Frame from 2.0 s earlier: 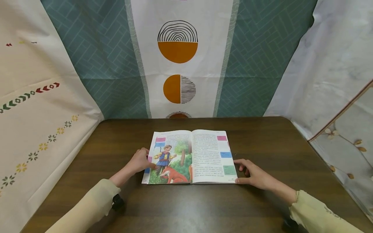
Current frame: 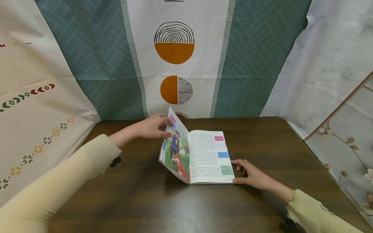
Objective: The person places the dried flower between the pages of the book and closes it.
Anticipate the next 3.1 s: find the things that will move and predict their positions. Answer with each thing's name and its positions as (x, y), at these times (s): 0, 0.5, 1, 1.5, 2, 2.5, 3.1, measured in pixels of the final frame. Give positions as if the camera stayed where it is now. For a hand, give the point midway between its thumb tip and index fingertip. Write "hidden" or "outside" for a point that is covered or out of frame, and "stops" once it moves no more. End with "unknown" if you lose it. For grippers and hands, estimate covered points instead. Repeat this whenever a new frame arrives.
illustrated storybook: (195, 155) (204, 156) (208, 156) (209, 155) (210, 157) stops
left hand: (169, 131) (180, 122) (197, 122) (213, 128) (222, 138) (225, 144) (226, 147)

